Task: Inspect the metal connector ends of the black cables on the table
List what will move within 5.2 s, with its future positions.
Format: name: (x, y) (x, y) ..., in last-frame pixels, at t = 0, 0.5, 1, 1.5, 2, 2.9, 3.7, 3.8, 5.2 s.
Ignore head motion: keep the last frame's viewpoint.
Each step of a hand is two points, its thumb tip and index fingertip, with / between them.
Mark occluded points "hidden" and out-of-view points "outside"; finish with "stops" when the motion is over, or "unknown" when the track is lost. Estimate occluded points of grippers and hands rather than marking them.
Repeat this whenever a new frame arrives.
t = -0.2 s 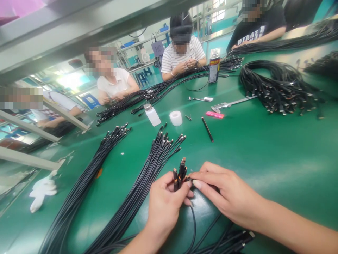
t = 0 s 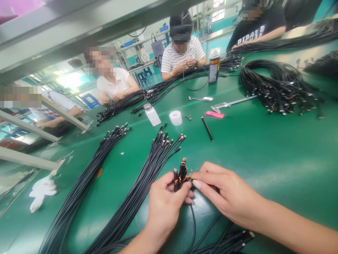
small black craft knife: (214, 188) (214, 188) (215, 187) (214, 182) (215, 185) (213, 176) (211, 179) stops
left hand: (193, 182)/(190, 181) (194, 182)/(190, 182) (194, 181)/(190, 182) (193, 179)/(190, 181) (194, 180)/(191, 185) (195, 180)/(191, 185) (194, 180)/(191, 181) (194, 180)/(192, 182) (200, 190)/(192, 185)
right hand: (197, 182)/(186, 188) (197, 184)/(186, 189) (198, 182)/(189, 191) (200, 177)/(201, 191) (199, 180)/(201, 195) (201, 174)/(199, 180) (198, 179)/(194, 185) (198, 179)/(194, 185) (196, 177)/(199, 185)

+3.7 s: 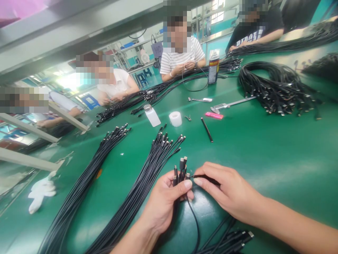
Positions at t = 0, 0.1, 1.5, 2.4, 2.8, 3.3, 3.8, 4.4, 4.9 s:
left hand: (193, 180)/(190, 182) (193, 180)/(191, 182) (199, 190)/(192, 186) (199, 189)/(192, 186) (198, 187)/(192, 184) (190, 178)/(188, 177) (191, 179)/(191, 181) stops
right hand: (198, 179)/(194, 185) (198, 180)/(194, 186) (196, 178)/(198, 185) (200, 178)/(197, 184) (199, 178)/(195, 185) (199, 174)/(191, 180) (197, 178)/(185, 187) (199, 181)/(187, 192) (199, 181)/(188, 193)

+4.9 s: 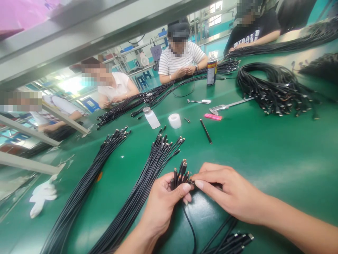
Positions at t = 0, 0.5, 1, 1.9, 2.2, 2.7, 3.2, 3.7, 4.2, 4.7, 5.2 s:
left hand: (192, 183)/(189, 186) (190, 182)/(188, 183) (191, 182)/(190, 184) (191, 181)/(191, 185) (192, 181)/(191, 185) (192, 181)/(191, 184) (195, 186)/(189, 186) (195, 188)/(186, 188) (196, 190)/(188, 190) (195, 185)/(189, 187) (186, 176)/(185, 176)
right hand: (198, 183)/(187, 196) (199, 180)/(190, 191) (197, 180)/(190, 196) (196, 178)/(189, 194) (196, 179)/(190, 196) (196, 182)/(188, 188) (198, 182)/(188, 179) (200, 184)/(193, 188) (202, 183)/(194, 189) (202, 183)/(192, 184) (199, 181)/(213, 190)

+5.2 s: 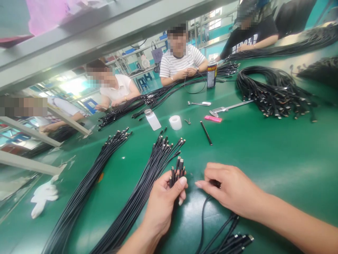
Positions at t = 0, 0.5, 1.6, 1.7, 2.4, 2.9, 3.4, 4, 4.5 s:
small black craft knife: (214, 183) (225, 181) (216, 186) (216, 186) (216, 186) (216, 186) (216, 184) (216, 185) (217, 174)
left hand: (187, 177)/(186, 177) (181, 173)/(180, 171) (189, 180)/(186, 182) (189, 180)/(186, 182) (190, 182)/(187, 183) (190, 182)/(187, 183) (189, 179)/(189, 184) stops
right hand: (200, 181)/(213, 191) (211, 201)/(212, 200) (198, 181)/(188, 194) (198, 182)/(188, 194) (198, 182)/(190, 194) (198, 181)/(190, 195) (198, 179)/(192, 194) (198, 180)/(192, 202) (201, 170)/(196, 175)

